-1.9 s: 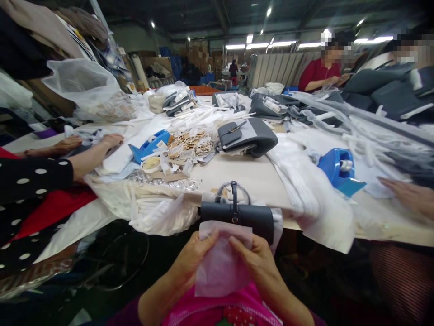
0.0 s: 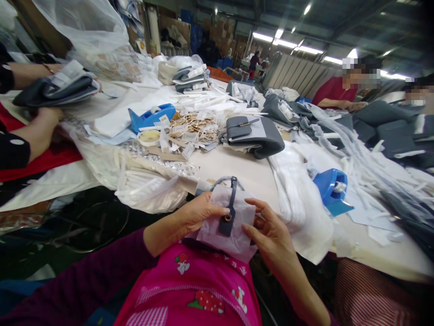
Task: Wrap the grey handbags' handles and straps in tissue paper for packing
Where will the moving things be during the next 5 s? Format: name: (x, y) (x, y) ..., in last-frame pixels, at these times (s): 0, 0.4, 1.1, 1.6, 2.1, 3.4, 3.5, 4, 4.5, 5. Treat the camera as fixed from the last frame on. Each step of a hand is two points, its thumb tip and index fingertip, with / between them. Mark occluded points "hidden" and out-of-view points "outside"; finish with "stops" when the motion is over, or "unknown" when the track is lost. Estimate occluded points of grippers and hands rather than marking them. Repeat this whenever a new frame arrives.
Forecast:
grey handbag with strap tag: (220, 228) (228, 228) (227, 228) (225, 228) (223, 226) (229, 225) (230, 224) (232, 225) (241, 226) (241, 229)
white tissue paper sheet: (227, 222) (224, 221) (212, 216) (205, 206) (204, 191) (210, 193) (210, 195) (211, 202) (220, 198) (218, 199)
left hand: (234, 216)/(238, 202) (226, 213)/(231, 203) (220, 208)/(229, 195) (196, 218)/(202, 213) (200, 213)/(199, 197) (189, 204)/(188, 210) (184, 208)/(182, 215) (225, 198)/(225, 187) (224, 205)/(221, 194) (228, 205)/(219, 188)
right hand: (243, 224)/(246, 203) (253, 204)/(245, 183) (229, 199)/(214, 177) (224, 196)/(217, 191) (219, 191)/(220, 191) (228, 186)/(224, 189) (229, 187)/(224, 191) (230, 190)/(224, 196) (229, 199)/(228, 195) (227, 198)/(218, 194)

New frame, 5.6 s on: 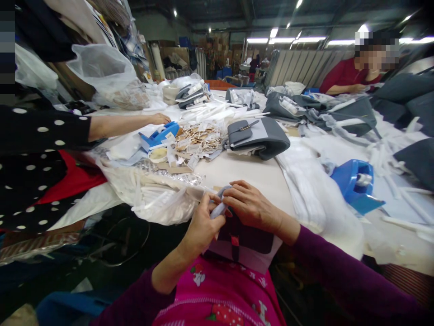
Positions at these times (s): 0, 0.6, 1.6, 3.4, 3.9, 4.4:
grey handbag with strap tag: (243, 240) (242, 237) (239, 236) hidden (235, 230) (232, 233)
white tissue paper sheet: (218, 208) (221, 240) (217, 210) hidden (221, 207) (222, 206)
piece of clear tape: hidden hidden hidden (382, 213) (323, 211) (252, 209)
left hand: (227, 218)/(221, 205) (225, 208)/(232, 215) (222, 210)/(220, 213) unknown
right hand: (229, 208)/(222, 207) (233, 208)/(223, 209) (222, 210)/(226, 211) (377, 209)/(374, 214) unknown

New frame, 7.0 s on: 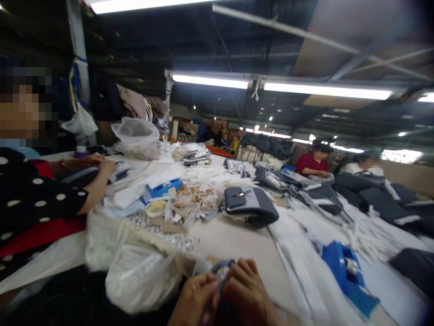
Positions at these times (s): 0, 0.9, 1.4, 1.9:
grey handbag with strap tag: (222, 303) (240, 315) (242, 315) (239, 317)
white tissue paper sheet: (217, 292) (224, 284) (221, 291) (215, 318)
right hand: (226, 284)/(227, 295) (237, 269)/(235, 305) (226, 276)/(218, 289) (247, 303)/(236, 298)

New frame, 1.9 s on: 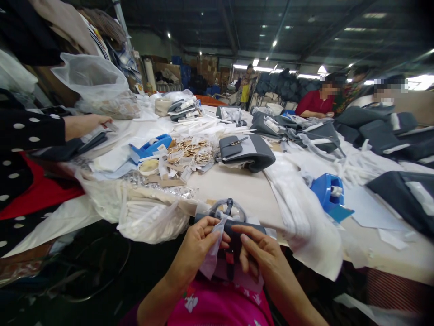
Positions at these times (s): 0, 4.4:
grey handbag with strap tag: (234, 243) (194, 89)
white tissue paper sheet: (213, 246) (210, 92)
right hand: (241, 233)/(232, 230) (215, 85)/(212, 75)

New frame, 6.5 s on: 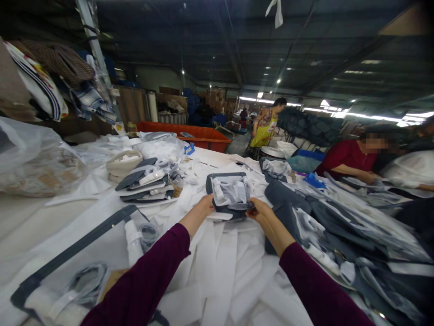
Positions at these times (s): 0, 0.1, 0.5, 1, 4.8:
grey handbag with wrapped straps: (230, 193) (231, 192) (230, 189) (194, 177) (99, 229)
right hand: (248, 200)/(250, 203) (249, 193)/(252, 196) (241, 185)/(245, 187) (209, 190)/(209, 192) unknown

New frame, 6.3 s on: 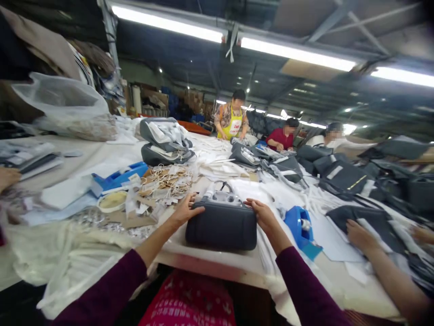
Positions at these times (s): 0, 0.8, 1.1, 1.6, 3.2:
grey handbag with gold buckle: (221, 220) (207, 217) (206, 217) (195, 220) (219, 215)
left hand: (205, 208)/(197, 196) (198, 233)/(196, 222) (198, 231)/(198, 225) (182, 213)/(190, 214) (201, 206)/(199, 207)
right hand: (251, 202)/(247, 201) (213, 215)/(215, 207) (212, 218)/(217, 208) (199, 214)/(196, 202) (248, 217)/(257, 211)

